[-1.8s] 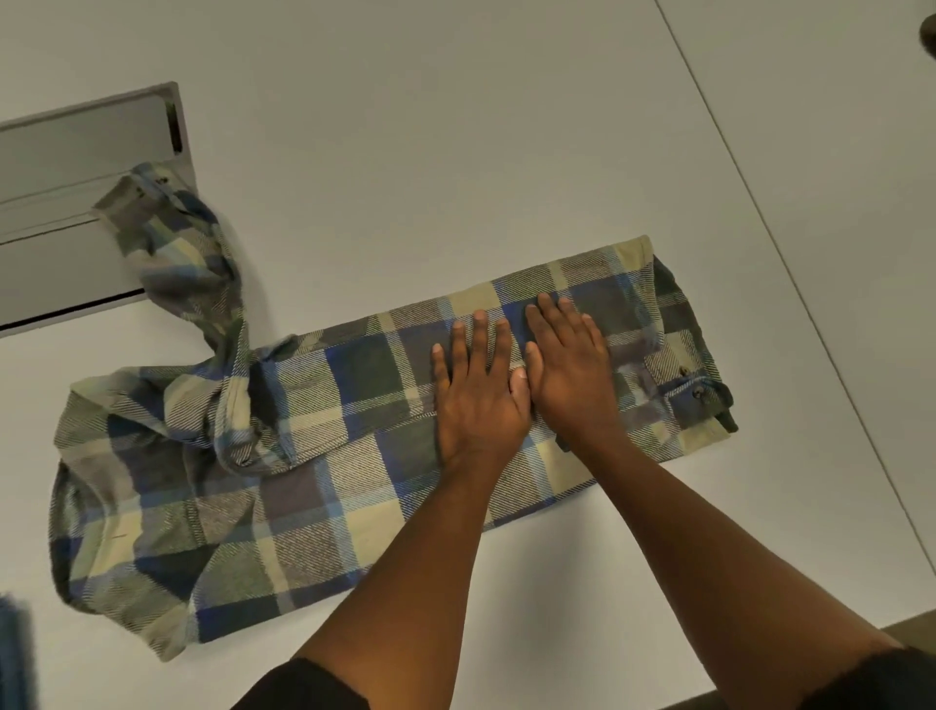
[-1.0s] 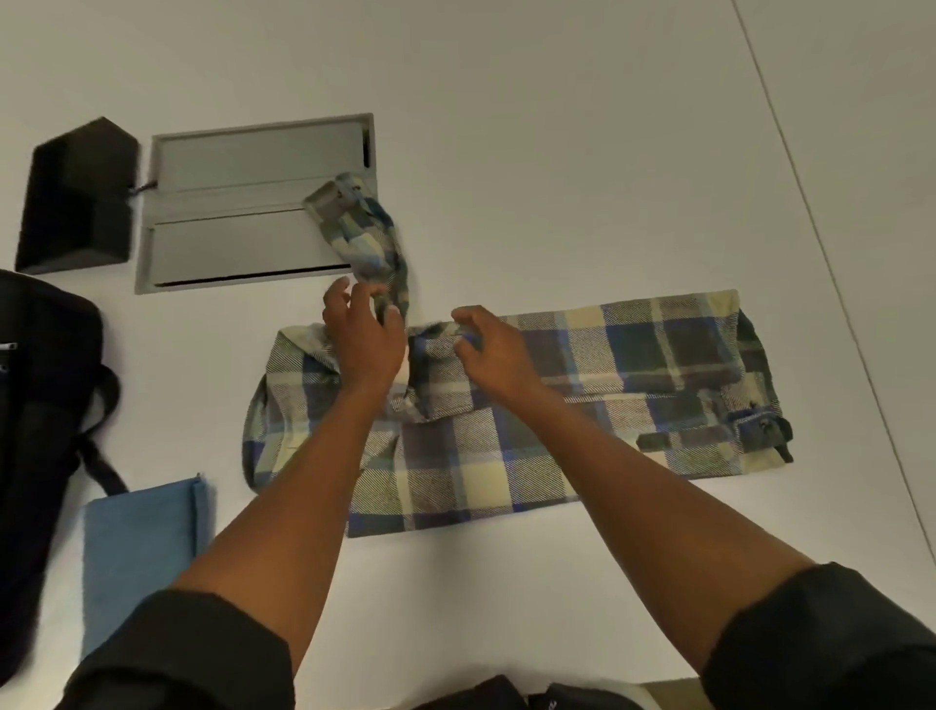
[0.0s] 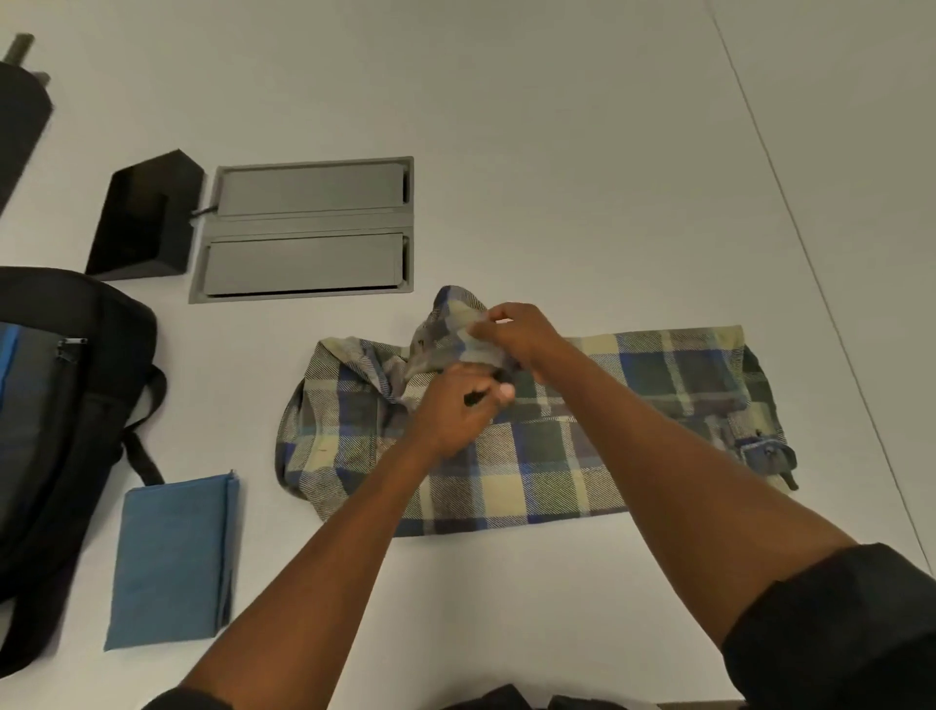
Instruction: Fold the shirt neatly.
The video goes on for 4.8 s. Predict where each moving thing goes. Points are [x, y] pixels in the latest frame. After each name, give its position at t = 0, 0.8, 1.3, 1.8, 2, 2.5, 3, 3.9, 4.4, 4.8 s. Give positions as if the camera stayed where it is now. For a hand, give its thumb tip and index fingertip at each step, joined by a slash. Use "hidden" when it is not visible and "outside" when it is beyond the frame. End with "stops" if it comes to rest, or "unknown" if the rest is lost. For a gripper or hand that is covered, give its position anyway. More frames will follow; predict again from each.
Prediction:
plaid flannel shirt: [519, 432] [532, 435] [525, 439] [538, 426] [535, 425] [533, 428] [540, 418] [543, 423] stops
left hand: [510, 383]/[508, 404] [485, 331]/[470, 299] [608, 392]/[619, 342] [480, 406]/[443, 350] [481, 385]/[455, 346] [436, 386]/[455, 355] [431, 351]/[440, 323] [458, 402]/[453, 401] [397, 357]/[379, 321] [377, 338]/[357, 359]
right hand: [469, 321]/[479, 331] [562, 316]/[559, 320] [655, 319]/[649, 316] [791, 301]/[785, 289] [775, 321]/[781, 308] [735, 359]/[739, 335] [816, 308]/[811, 314] [784, 318]/[781, 324] [751, 362]/[768, 360] [757, 340]/[768, 334]

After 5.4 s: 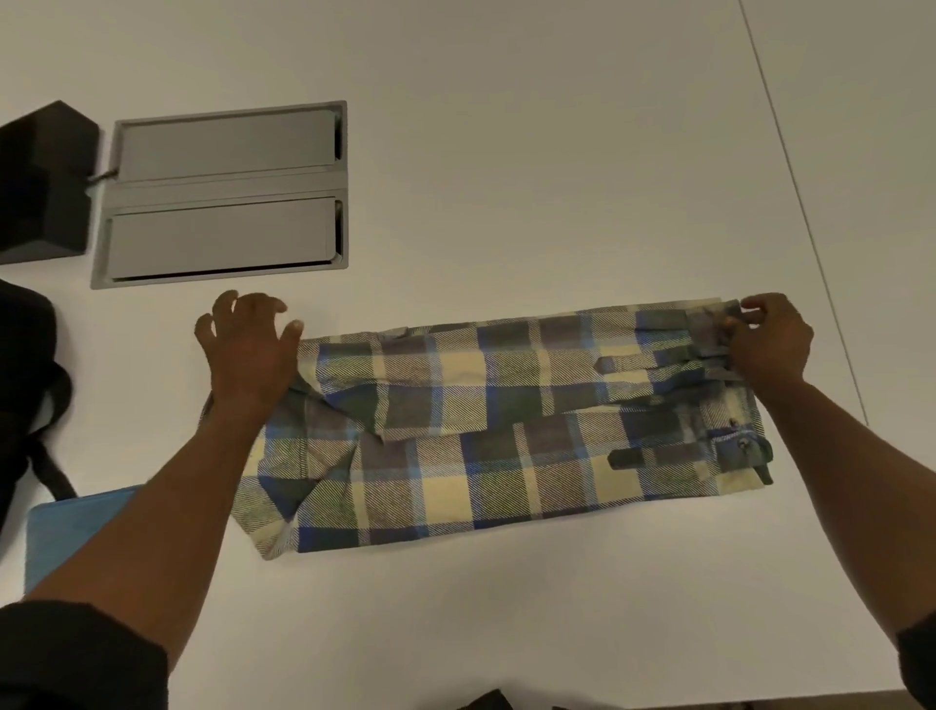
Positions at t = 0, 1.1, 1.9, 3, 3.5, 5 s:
plaid flannel shirt: [490, 425] [477, 426] [468, 421] [478, 421] stops
left hand: [296, 326]/[279, 318] [358, 361]/[362, 344] [403, 360]/[393, 324] [506, 382]/[476, 336] [506, 382]/[479, 336] [286, 438]/[277, 400]
right hand: [731, 318]/[746, 307] [427, 460]/[424, 434] [427, 416]/[435, 377] [594, 351]/[613, 308] [653, 333]/[670, 295] [330, 450]/[332, 405]

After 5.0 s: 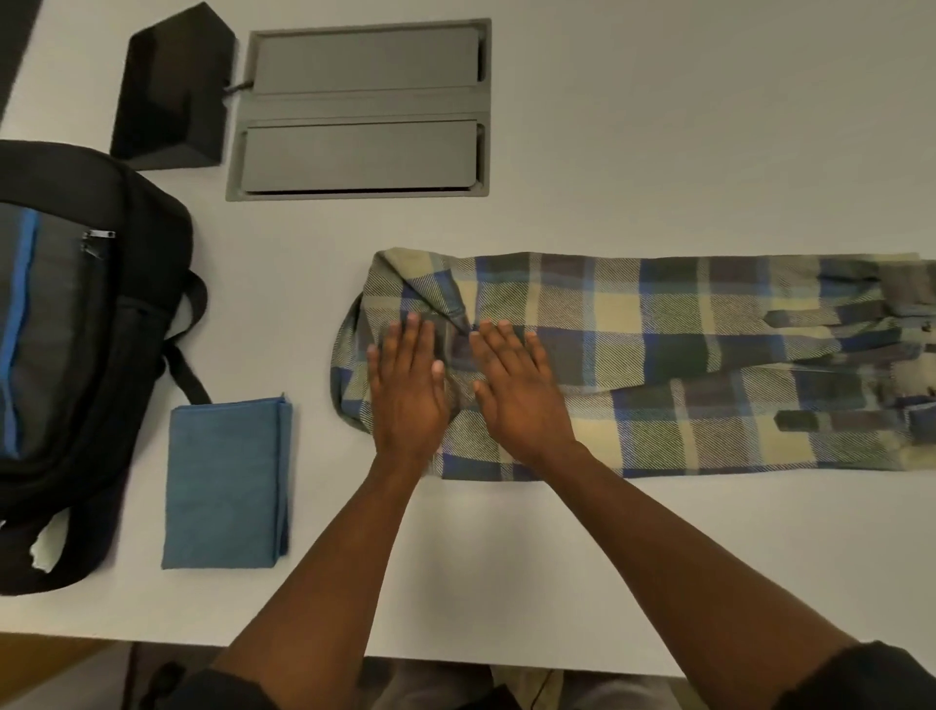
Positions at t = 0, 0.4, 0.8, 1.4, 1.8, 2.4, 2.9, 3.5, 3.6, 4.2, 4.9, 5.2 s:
plaid flannel shirt: [636, 366] [622, 367] [606, 368] [597, 369] [589, 370] [591, 374] [597, 376] [586, 367] [584, 366] [595, 363] [617, 368] [617, 368]
left hand: [433, 361]/[421, 323] [339, 339]/[337, 327] [345, 335]/[355, 355] [332, 328]/[342, 346] [341, 391]/[345, 366] [341, 405]/[354, 392] [355, 423]/[353, 401] [337, 279]/[344, 303] [350, 276]/[350, 300] [343, 279]/[336, 276] [560, 357]/[548, 307] [561, 355]/[552, 305]
right hand: [478, 378]/[480, 332] [426, 386]/[413, 346] [392, 381]/[400, 341] [383, 391]/[390, 344] [363, 412]/[377, 377] [380, 409]/[384, 398] [387, 389]/[393, 369] [396, 290]/[378, 245] [398, 286]/[379, 236] [400, 301]/[387, 262] [655, 362]/[674, 318] [743, 367]/[763, 325]

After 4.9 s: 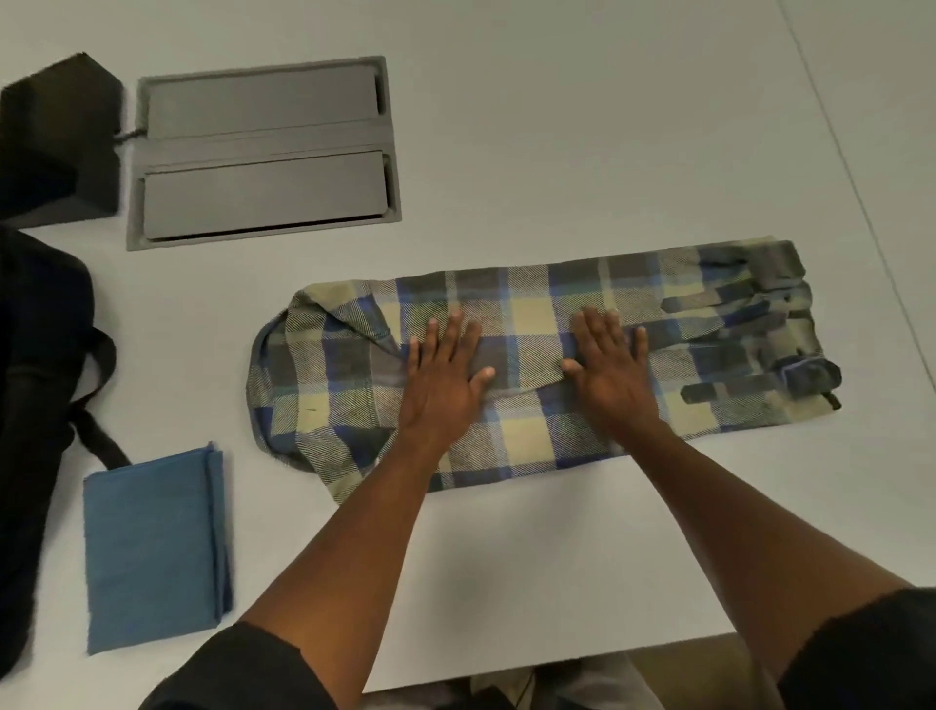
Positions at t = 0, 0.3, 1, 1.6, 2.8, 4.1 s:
plaid flannel shirt: [538, 369] [538, 369] [538, 369] [538, 367] [531, 368] [558, 372]
left hand: [488, 366]/[470, 320] [488, 364]/[474, 318] [633, 378]/[620, 312] [630, 379]/[619, 312] [629, 381]/[617, 314] [764, 241]/[736, 239]
right hand: [573, 358]/[585, 316] [649, 353]/[662, 313] [728, 334]/[728, 309] [765, 326]/[799, 300] [774, 288]/[780, 304] [785, 264]/[779, 244]

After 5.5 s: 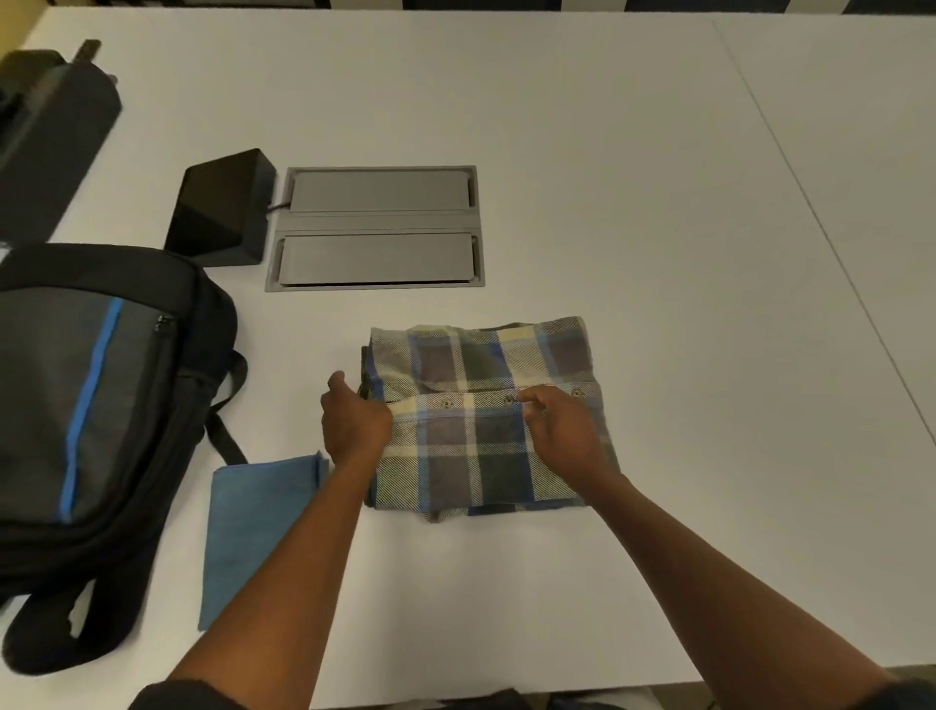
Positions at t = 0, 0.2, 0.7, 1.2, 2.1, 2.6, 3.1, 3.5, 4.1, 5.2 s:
left hand: [381, 402]/[348, 379] [471, 402]/[447, 356] [498, 420]/[468, 373] [579, 411]/[533, 376] [458, 391]/[428, 356] [381, 368]/[364, 369] [370, 357]/[359, 361] [378, 388]/[364, 387] [378, 392]/[371, 395] [483, 419]/[451, 377]
right hand: [525, 404]/[520, 398] [539, 399]/[553, 366] [526, 394]/[544, 352] [542, 356]/[534, 325] [520, 396]/[510, 369] [515, 397]/[509, 371] [515, 398]/[509, 370] [513, 397]/[507, 370] [405, 416]/[406, 396] [521, 399]/[531, 363]

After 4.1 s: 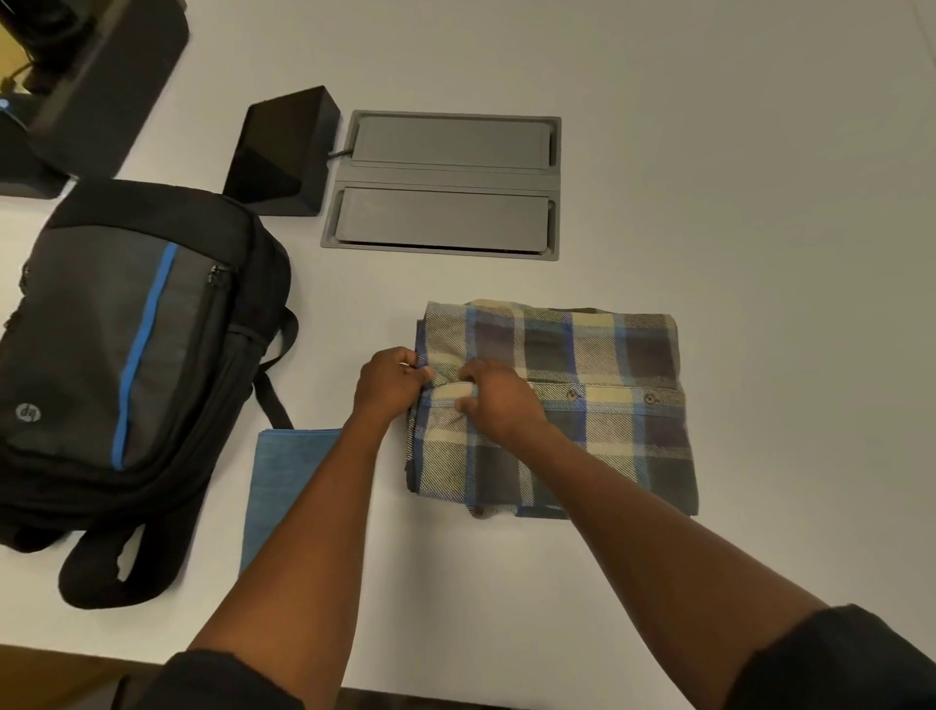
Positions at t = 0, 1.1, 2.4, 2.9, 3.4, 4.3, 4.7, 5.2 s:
plaid flannel shirt: [550, 410] [541, 411] [719, 423] [758, 422] [726, 421] [638, 415] stops
left hand: [431, 370]/[423, 372] [544, 415]/[512, 363] [801, 447]/[727, 389] [784, 461]/[746, 432] [730, 402]/[727, 416] [656, 406]/[644, 351] [620, 419]/[603, 370] [605, 390]/[537, 375]
right hand: [458, 401]/[460, 378] [591, 398]/[606, 356] [843, 388]/[846, 381] [862, 367]/[879, 357] [738, 340]/[783, 305] [626, 393]/[651, 345] [625, 395]/[636, 353] [633, 404]/[661, 354]

